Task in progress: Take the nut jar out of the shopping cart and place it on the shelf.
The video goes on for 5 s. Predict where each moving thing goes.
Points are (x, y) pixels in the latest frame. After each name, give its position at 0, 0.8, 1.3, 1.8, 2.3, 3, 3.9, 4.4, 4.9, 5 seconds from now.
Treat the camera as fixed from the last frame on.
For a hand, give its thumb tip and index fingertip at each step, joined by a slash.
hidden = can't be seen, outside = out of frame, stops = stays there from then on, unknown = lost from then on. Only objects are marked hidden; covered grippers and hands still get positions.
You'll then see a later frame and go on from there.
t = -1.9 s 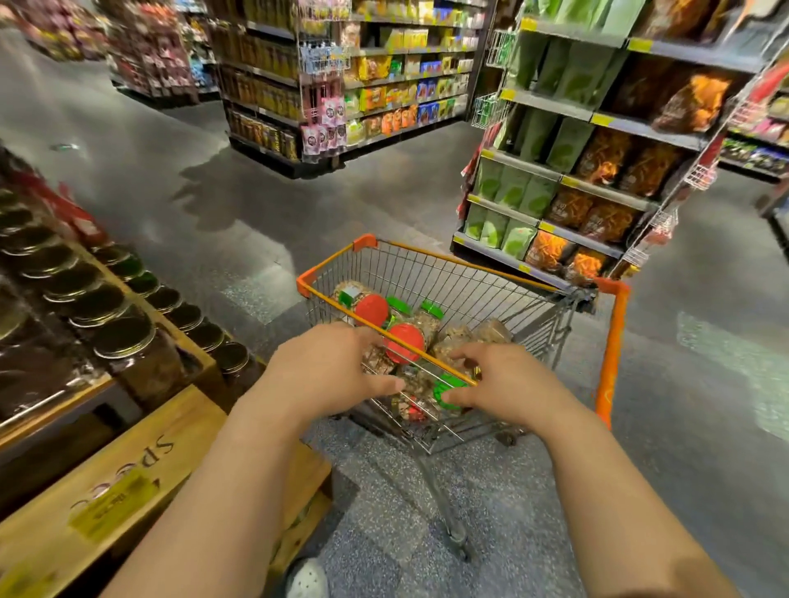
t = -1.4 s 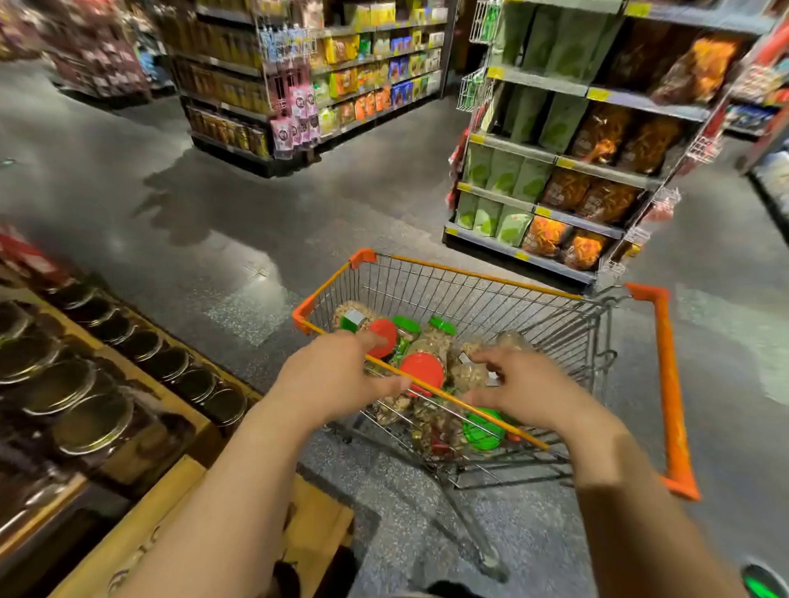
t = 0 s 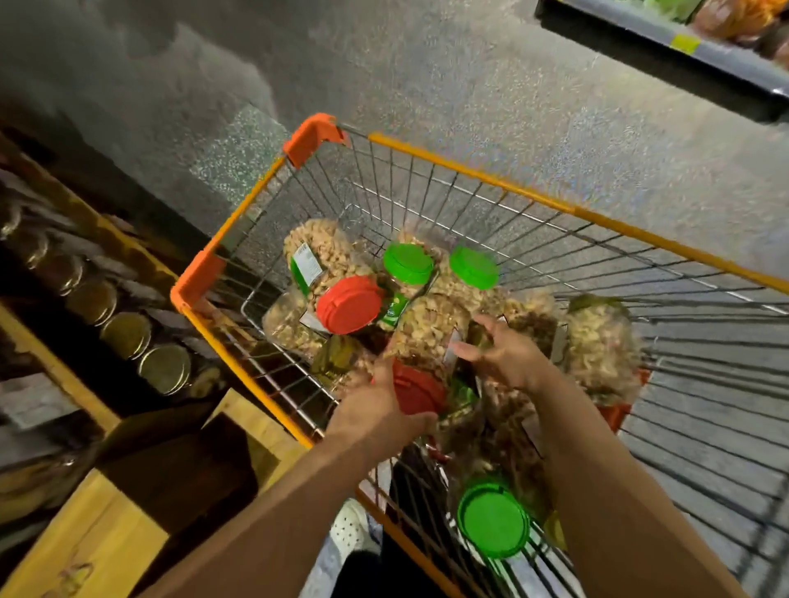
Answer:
red-lidded nut jar with red label: (425, 351) (423, 354) (407, 370) outside hidden hidden hidden hidden hidden hidden
left hand: (437, 417)/(387, 352) (442, 392)/(377, 350) (418, 386)/(344, 331) outside/(15, 536) unknown
right hand: (453, 346)/(474, 315) (429, 317)/(458, 304) (430, 315)/(464, 309) (151, 595)/(308, 442) unknown

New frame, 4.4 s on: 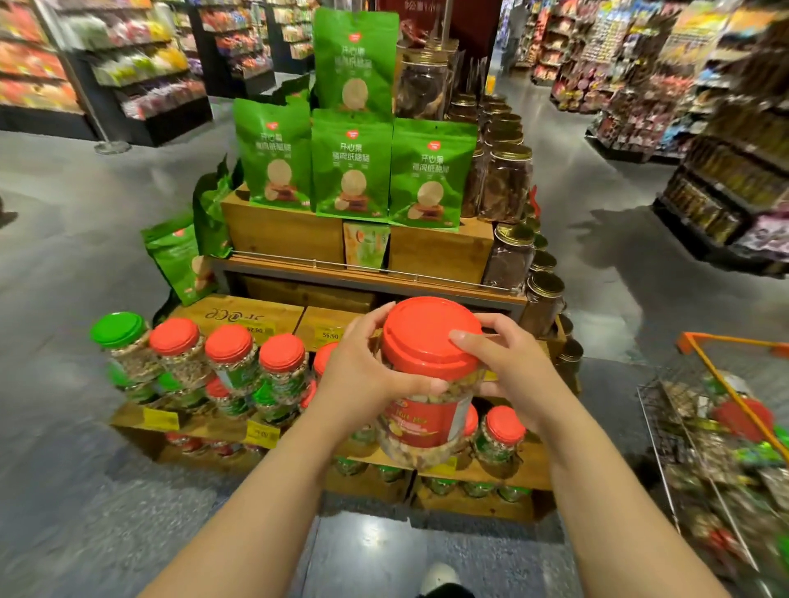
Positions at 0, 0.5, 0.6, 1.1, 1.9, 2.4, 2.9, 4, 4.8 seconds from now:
red-lidded nut jar with red label: (427, 382) (417, 294) (414, 290) (396, 320) (392, 372) (390, 376) stops
left hand: (448, 386)/(398, 296) (427, 304)/(389, 246) (425, 301)/(385, 250) (398, 339)/(378, 300) (395, 389)/(384, 352) (392, 396)/(375, 351) (394, 394)/(372, 364) (425, 323)/(417, 303) (721, 444)/(704, 391)
right hand: (449, 331)/(458, 317) (429, 265)/(433, 260) (422, 266)/(428, 258) (400, 310)/(410, 301) (399, 376)/(406, 360) (396, 376)/(403, 359) (397, 374)/(404, 361) (441, 352)/(462, 333) (728, 517)/(768, 497)

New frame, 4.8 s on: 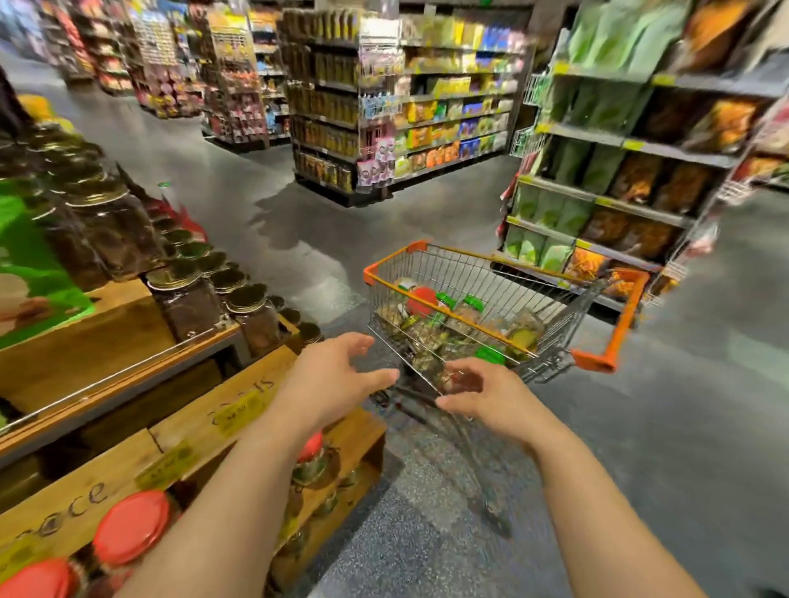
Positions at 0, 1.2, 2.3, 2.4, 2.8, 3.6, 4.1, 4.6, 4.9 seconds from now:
red-lidded nut jar with green label: (417, 297) (417, 297) (417, 297) (417, 297) (414, 295) (413, 299) (423, 292) (429, 247) (421, 230)
left hand: (400, 369)/(375, 334) (454, 239)/(437, 224) (425, 264)/(403, 260) (424, 268)/(402, 266) (424, 276)/(400, 278) (424, 282)/(405, 280) (428, 261)/(416, 276) (428, 203)/(416, 229) (419, 186)/(409, 209)
right hand: (435, 406)/(442, 370) (472, 267)/(478, 253) (443, 276)/(453, 277) (443, 289)/(451, 288) (427, 297)/(436, 296) (420, 298)/(429, 288) (429, 289)/(434, 267) (427, 243)/(438, 215) (418, 218)/(431, 203)

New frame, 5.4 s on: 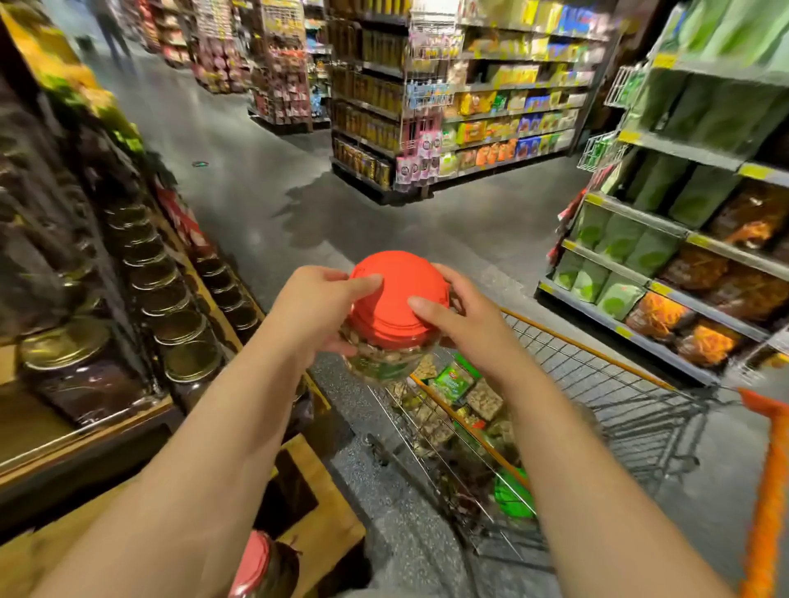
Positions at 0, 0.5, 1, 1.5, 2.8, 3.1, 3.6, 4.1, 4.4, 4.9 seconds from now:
red-lidded nut jar with green label: (394, 316) (330, 422) (149, 553) outside outside outside outside outside outside outside
left hand: (384, 281)/(366, 285) (309, 398)/(295, 415) (45, 572)/(39, 596) outside outside outside outside outside (26, 563)/(26, 539) (253, 452)/(246, 432)
right hand: (406, 296)/(418, 264) (356, 433)/(341, 366) (115, 565)/(131, 493) outside outside outside outside (58, 594)/(70, 572) (104, 533)/(121, 512) (296, 462)/(302, 445)

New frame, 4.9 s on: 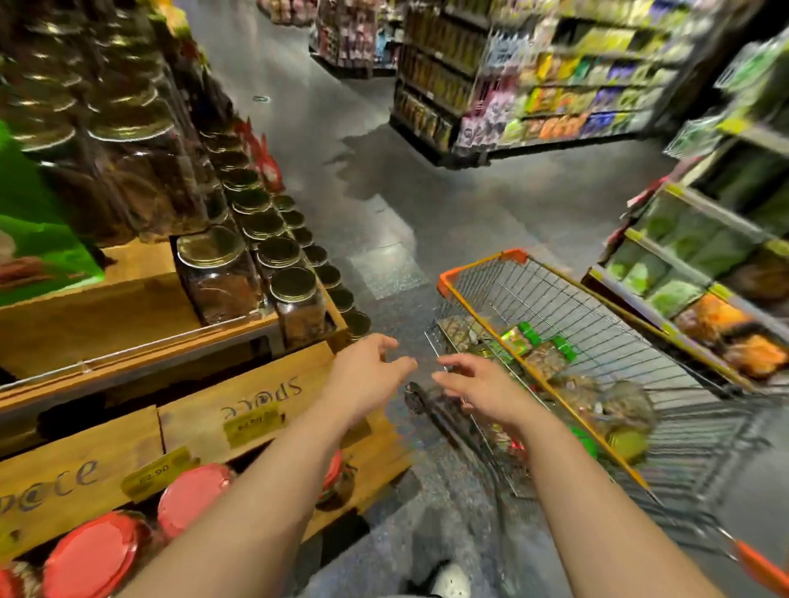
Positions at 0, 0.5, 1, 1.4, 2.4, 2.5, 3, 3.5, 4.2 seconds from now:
gold-lidded nut jar: (625, 443) (625, 443) (625, 443) (625, 443) (626, 439) (623, 439) (617, 448) (619, 438) (660, 343)
left hand: (414, 357)/(397, 343) (588, 335)/(560, 320) (626, 325)/(597, 307) (638, 323)/(616, 310) (655, 428)/(634, 411) (658, 431)/(632, 414) (639, 433)/(625, 422) (661, 420)/(629, 416) (691, 316)/(653, 320)
right hand: (433, 376)/(434, 364) (615, 356)/(609, 348) (656, 350)/(652, 344) (669, 350)/(668, 353) (667, 426)/(656, 443) (670, 428)/(658, 442) (671, 443)/(653, 441) (652, 443)/(651, 436) (669, 342)/(698, 333)

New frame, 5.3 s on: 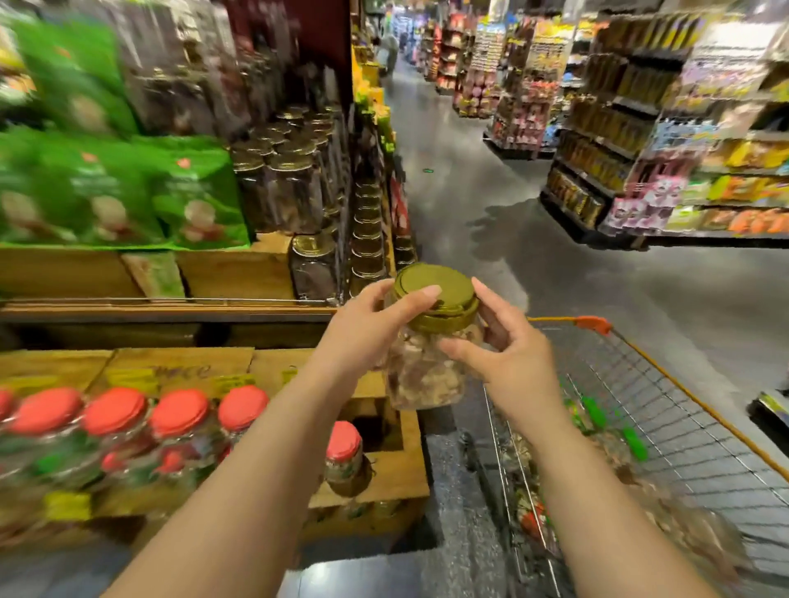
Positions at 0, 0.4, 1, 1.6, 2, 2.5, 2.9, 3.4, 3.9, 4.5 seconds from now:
gold-lidded nut jar: (430, 335) (109, 384) outside outside outside outside outside outside outside outside
left hand: (441, 282)/(419, 277) (76, 312)/(124, 321) outside outside outside outside outside outside outside outside
right hand: (438, 350)/(469, 281) (136, 390)/(176, 295) outside outside outside outside outside outside outside outside

